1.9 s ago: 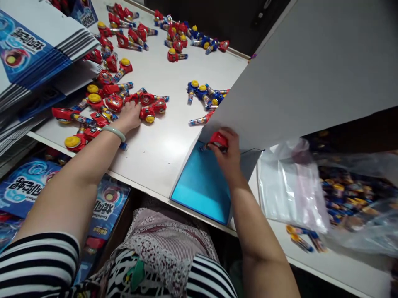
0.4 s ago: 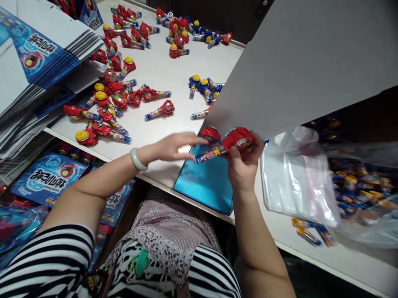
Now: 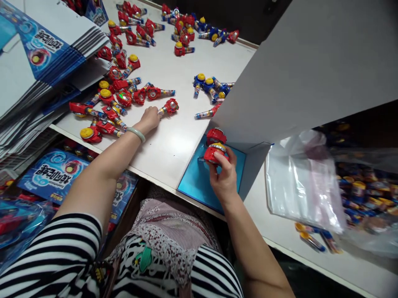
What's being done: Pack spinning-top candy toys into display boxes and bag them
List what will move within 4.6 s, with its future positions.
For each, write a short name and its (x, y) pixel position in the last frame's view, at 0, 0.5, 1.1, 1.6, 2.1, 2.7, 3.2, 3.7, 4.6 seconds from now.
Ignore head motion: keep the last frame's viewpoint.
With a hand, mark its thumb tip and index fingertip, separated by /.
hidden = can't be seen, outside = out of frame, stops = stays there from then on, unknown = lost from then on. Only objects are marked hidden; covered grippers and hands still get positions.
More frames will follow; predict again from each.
red spinning-top toy: (169, 108) (184, 119) (198, 141) (218, 170) (220, 167) (202, 167) (160, 146) stops
red spinning-top toy: (107, 127) (107, 127) (107, 127) (107, 127) (110, 128) (126, 123) (224, 189) (203, 198) (153, 166)
left hand: (162, 118)/(160, 116) (176, 142)/(173, 137) (190, 160)/(188, 153) (131, 137)/(127, 130) (127, 141)/(124, 136) (142, 160)/(137, 143) (184, 188)/(185, 164) (183, 172)/(185, 165) (189, 170)/(193, 152)
right hand: (210, 162)/(216, 153) (211, 161)/(220, 151) (205, 162)/(211, 145) (211, 175)/(229, 164) (213, 173)/(222, 158) (202, 174)/(204, 159) (211, 190)/(234, 173) (199, 200)/(212, 196) (247, 185)/(261, 170)

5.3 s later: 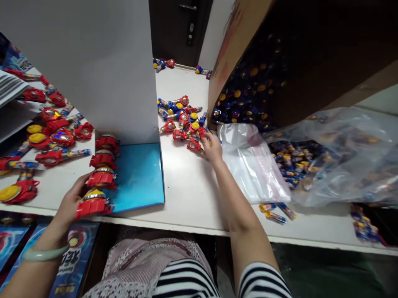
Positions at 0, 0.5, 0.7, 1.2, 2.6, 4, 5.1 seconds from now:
blue spinning-top toy: (203, 133) (224, 150) (199, 189) (158, 159) (135, 145) stops
blue spinning-top toy: (195, 126) (195, 126) (195, 126) (195, 126) (198, 129) (145, 142) (152, 139)
right hand: (199, 142)/(199, 136) (225, 147)/(224, 144) (206, 173)/(197, 176) (151, 166)/(154, 144) (205, 124)/(203, 124) (150, 148)/(140, 135) (193, 119)/(194, 110)

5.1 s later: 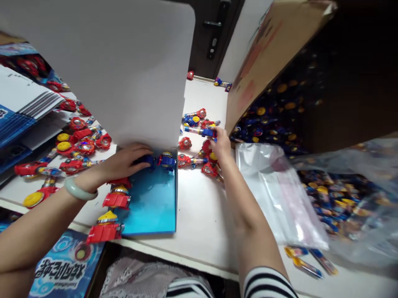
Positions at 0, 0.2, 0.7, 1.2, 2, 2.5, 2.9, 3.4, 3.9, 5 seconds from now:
blue spinning-top toy: (207, 132) (207, 146) (173, 178) (159, 167) (145, 180) (143, 177) (141, 176) stops
blue spinning-top toy: hidden hidden hidden (184, 165) (209, 153) (225, 133) (164, 165) (144, 198) (135, 199) (162, 202)
left hand: (150, 163)/(154, 155) (162, 168)/(168, 148) (158, 173)/(171, 168) (120, 186)/(124, 162) (140, 186)/(147, 173) (140, 180)/(143, 169) (154, 198)/(154, 190) (123, 200)/(126, 192) (128, 206)/(131, 194) (142, 255)/(145, 240)
right hand: (208, 138)/(210, 129) (211, 156)/(215, 142) (179, 171)/(173, 160) (149, 181)/(150, 155) (206, 144)/(207, 140) (214, 136)/(228, 126) (150, 190)/(170, 154) (143, 208)/(145, 192) (141, 208)/(140, 187) (149, 227)/(170, 180)

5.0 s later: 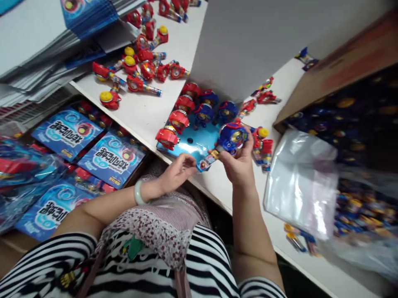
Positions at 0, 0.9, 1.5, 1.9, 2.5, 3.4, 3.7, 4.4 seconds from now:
blue spinning-top toy: (230, 139) (215, 167) (213, 171) (214, 171) (213, 169) (231, 159) (209, 131) (200, 131)
left hand: (199, 170)/(197, 163) (225, 160)/(215, 152) (220, 163)/(212, 154) (218, 166)/(210, 152) (217, 165)/(211, 152) (195, 170)/(202, 132) (181, 134)/(186, 118) (175, 126)/(191, 112)
right hand: (218, 151)/(245, 124) (227, 189)/(216, 187) (211, 191)/(212, 182) (212, 188)/(205, 185) (216, 182)/(203, 187) (219, 164)/(233, 143) (203, 137)/(212, 120) (270, 100)/(270, 95)

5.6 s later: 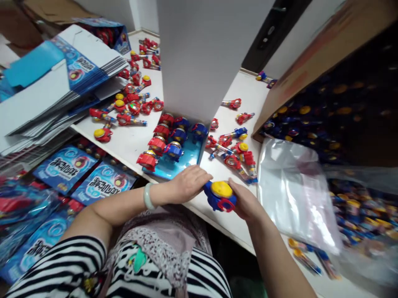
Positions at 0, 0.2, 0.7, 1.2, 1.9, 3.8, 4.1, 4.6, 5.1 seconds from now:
blue spinning-top toy: (220, 195) (204, 188) (181, 164) (166, 168) stops
blue spinning-top toy: (239, 133) (239, 133) (239, 133) (239, 133) (268, 123) (194, 141) stops
red spinning-top toy: (212, 142) (212, 142) (212, 142) (212, 142) (212, 142) (220, 152) (197, 155) (193, 157) (190, 155)
red spinning-top toy: (225, 141) (225, 141) (225, 141) (225, 141) (225, 141) (225, 141) (225, 141) (222, 144) (199, 170)
left hand: (204, 185)/(213, 180) (192, 203)/(194, 199) (140, 159)/(140, 149) (160, 171)/(168, 164) (165, 149)/(173, 145) (161, 138)/(171, 129) (177, 144)/(181, 142) (187, 158)/(191, 154) (181, 157)/(191, 155)
right hand: (230, 177)/(215, 183) (203, 205)/(207, 176) (177, 173)/(183, 155) (190, 163)/(187, 152) (261, 126)/(273, 107) (220, 156)/(228, 138) (190, 161)/(189, 148) (221, 140)/(230, 139) (207, 177)/(208, 162)

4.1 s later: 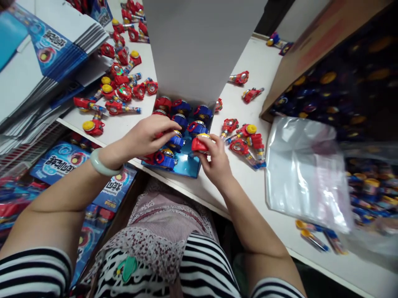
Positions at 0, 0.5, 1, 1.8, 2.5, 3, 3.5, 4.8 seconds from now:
red spinning-top toy: (201, 144) (197, 147) (193, 145) (190, 143) hidden hidden hidden hidden
red spinning-top toy: (229, 127) (228, 128) (204, 161) (188, 163) (187, 169) stops
left hand: (177, 133)/(182, 130) (190, 147)/(194, 143) (184, 147)/(195, 144) (183, 148)/(193, 145) (130, 94)/(150, 90) (148, 125)/(152, 104) (146, 132)/(153, 114) (147, 142)/(153, 129)
right hand: (193, 151)/(192, 136) (227, 123)/(237, 121) (214, 168)/(215, 152) (193, 175)/(188, 159) (219, 129)/(212, 103) (209, 143)/(209, 122) (210, 152)/(205, 133) (210, 158)/(204, 142)

